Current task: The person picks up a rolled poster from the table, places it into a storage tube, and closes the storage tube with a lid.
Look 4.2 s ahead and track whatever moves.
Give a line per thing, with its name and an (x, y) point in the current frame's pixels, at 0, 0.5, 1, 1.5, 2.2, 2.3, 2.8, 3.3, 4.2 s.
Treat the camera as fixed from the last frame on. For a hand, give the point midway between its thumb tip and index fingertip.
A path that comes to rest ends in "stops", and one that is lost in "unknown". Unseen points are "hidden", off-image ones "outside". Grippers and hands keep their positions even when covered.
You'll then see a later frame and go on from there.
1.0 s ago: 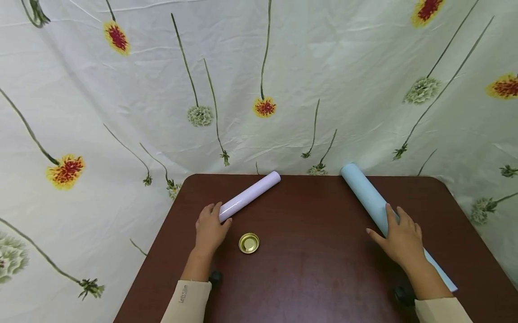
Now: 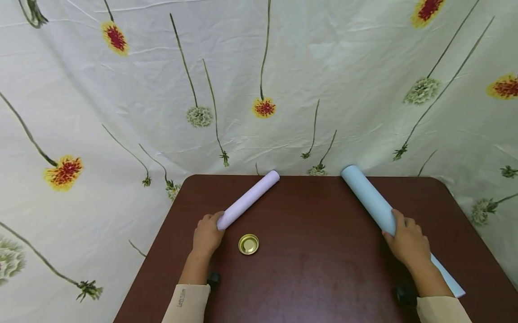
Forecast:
rolled pale lavender poster: (247, 200) (246, 201) (246, 200) (246, 199) (246, 202) (247, 201) (251, 203) (255, 204) (265, 211)
light blue storage tube: (393, 223) (393, 228) (395, 231) (396, 233) (395, 240) (396, 241) (399, 238) (403, 233) (403, 234)
right hand: (379, 220) (382, 228) (380, 229) (377, 228) (372, 232) (372, 233) (377, 231) (382, 228) (382, 230)

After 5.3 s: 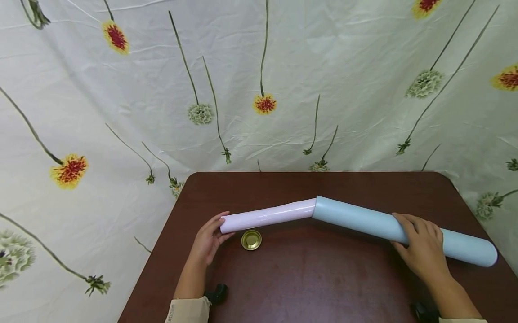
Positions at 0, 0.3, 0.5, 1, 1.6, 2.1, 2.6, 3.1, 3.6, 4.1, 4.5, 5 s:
rolled pale lavender poster: (268, 216) (269, 218) (268, 218) (269, 219) (268, 221) (267, 222) (267, 223) (267, 224) stops
light blue storage tube: (403, 231) (402, 231) (403, 233) (401, 234) (394, 236) (392, 238) (388, 239) (385, 239) (381, 240) (379, 240) (376, 241) (374, 242)
left hand: (217, 216) (218, 215) (218, 215) (217, 216) (218, 215) (220, 216) (222, 216) (225, 217) (228, 218) (231, 219) (233, 219) (237, 221)
right hand: (382, 228) (381, 230) (381, 231) (379, 233) (373, 236) (371, 237) (368, 238) (365, 239) (362, 240) (360, 240) (357, 241) (355, 242)

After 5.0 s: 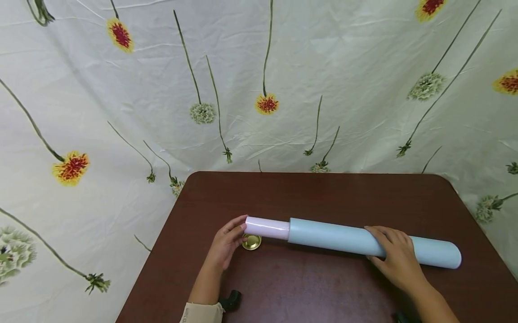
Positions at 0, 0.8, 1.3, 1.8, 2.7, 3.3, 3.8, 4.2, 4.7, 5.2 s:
rolled pale lavender poster: (268, 228) (268, 231) (270, 232) (271, 234) (274, 237) (276, 238) hidden hidden hidden hidden
light blue storage tube: (375, 243) (372, 244) (368, 244) (366, 244) (364, 245) (363, 246) (362, 247) (363, 246) (368, 246) (368, 246)
left hand: (237, 220) (242, 224) (246, 226) (250, 229) (259, 232) (265, 233) (267, 234) (264, 233) (250, 231) (246, 239)

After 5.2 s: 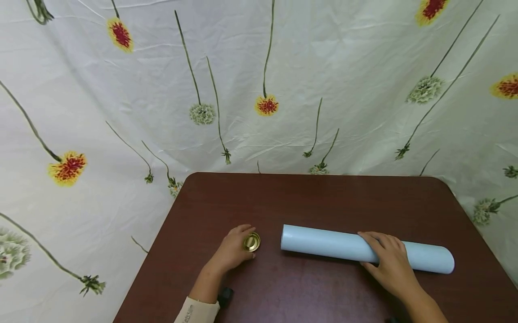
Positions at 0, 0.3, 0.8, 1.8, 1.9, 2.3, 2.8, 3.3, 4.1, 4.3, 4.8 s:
light blue storage tube: (367, 249) (367, 249) (367, 249) (363, 249) (362, 249) (359, 249) (357, 249) (353, 249) (343, 249) stops
round gold metal lid: (252, 241) (253, 243) (254, 243) (262, 232) (264, 232) (267, 233) (269, 235) hidden hidden hidden hidden
left hand: (245, 241) (245, 244) (246, 242) (253, 231) (254, 230) (257, 230) (260, 232) stops

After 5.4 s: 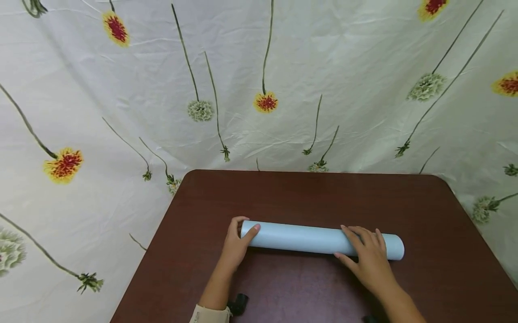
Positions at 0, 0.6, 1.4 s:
light blue storage tube: (322, 240) (307, 235) (307, 237)
left hand: (244, 222) (232, 217) unknown
right hand: (327, 240) (347, 233) (363, 232)

